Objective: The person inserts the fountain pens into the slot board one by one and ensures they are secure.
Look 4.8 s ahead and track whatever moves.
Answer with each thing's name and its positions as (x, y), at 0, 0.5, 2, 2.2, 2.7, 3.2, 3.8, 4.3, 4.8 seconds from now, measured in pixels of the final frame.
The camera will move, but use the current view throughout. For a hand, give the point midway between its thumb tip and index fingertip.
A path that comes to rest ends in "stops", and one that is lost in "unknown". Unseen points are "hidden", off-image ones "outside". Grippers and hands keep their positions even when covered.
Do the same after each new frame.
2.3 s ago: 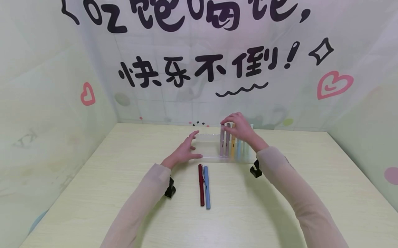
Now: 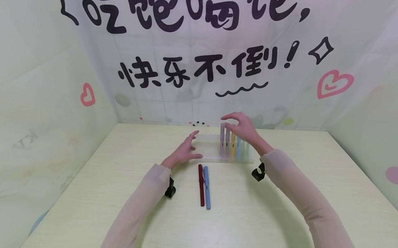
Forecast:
blue fountain pen: (207, 187) (207, 187) (208, 189) (209, 189) (208, 189) (214, 189) (218, 189) (220, 183) (221, 167)
right hand: (217, 122) (210, 138) (198, 171) (197, 171) (198, 171) (200, 172) (202, 170) (205, 160) (210, 146)

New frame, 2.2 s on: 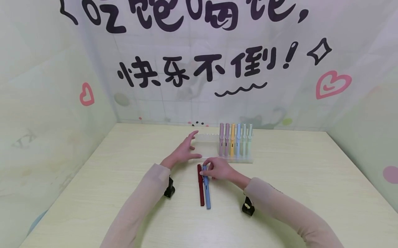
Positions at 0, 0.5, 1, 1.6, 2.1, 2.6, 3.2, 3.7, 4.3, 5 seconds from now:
blue fountain pen: (207, 187) (207, 187) (212, 188) (216, 188) (218, 182) (219, 166) (222, 146) (221, 138) (218, 136) (215, 139)
right hand: (196, 170) (197, 170) (199, 171) (200, 169) (203, 159) (209, 145) (215, 127) (216, 119) (214, 119) (210, 125)

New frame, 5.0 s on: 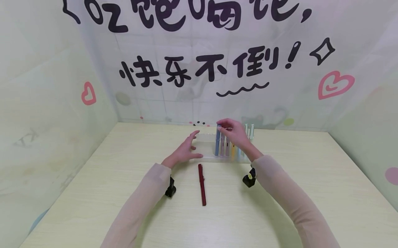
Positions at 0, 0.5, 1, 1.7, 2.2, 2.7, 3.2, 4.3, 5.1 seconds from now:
right hand: (212, 125) (212, 127) (211, 127) (211, 125) (211, 125) (211, 125) (212, 125) (207, 124) (198, 153)

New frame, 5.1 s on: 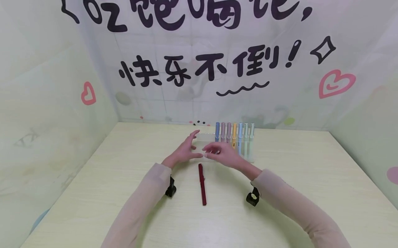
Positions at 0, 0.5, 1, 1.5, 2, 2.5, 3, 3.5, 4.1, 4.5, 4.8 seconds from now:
dark red fountain pen: (202, 184) (202, 184) (202, 184) (202, 186) (202, 188) (207, 190) (213, 186) (216, 181) (218, 174) (220, 165) (220, 156)
right hand: (198, 153) (195, 168) (194, 168) (193, 170) (192, 172) (192, 172) (195, 168) (198, 163) (201, 156) (205, 145) (208, 136)

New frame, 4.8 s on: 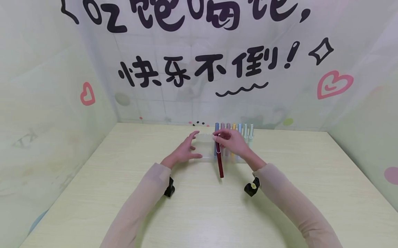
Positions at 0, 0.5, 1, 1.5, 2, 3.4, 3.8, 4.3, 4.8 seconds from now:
dark red fountain pen: (220, 156) (217, 145) (216, 136) (212, 137) (213, 136) (210, 140) stops
right hand: (207, 137) (210, 125) (210, 117) (206, 120) (205, 120) (203, 127) stops

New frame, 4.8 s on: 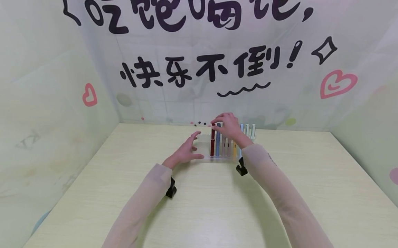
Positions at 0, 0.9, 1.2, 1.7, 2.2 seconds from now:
right hand: (206, 125) (205, 125) (206, 124) (210, 120) (221, 118)

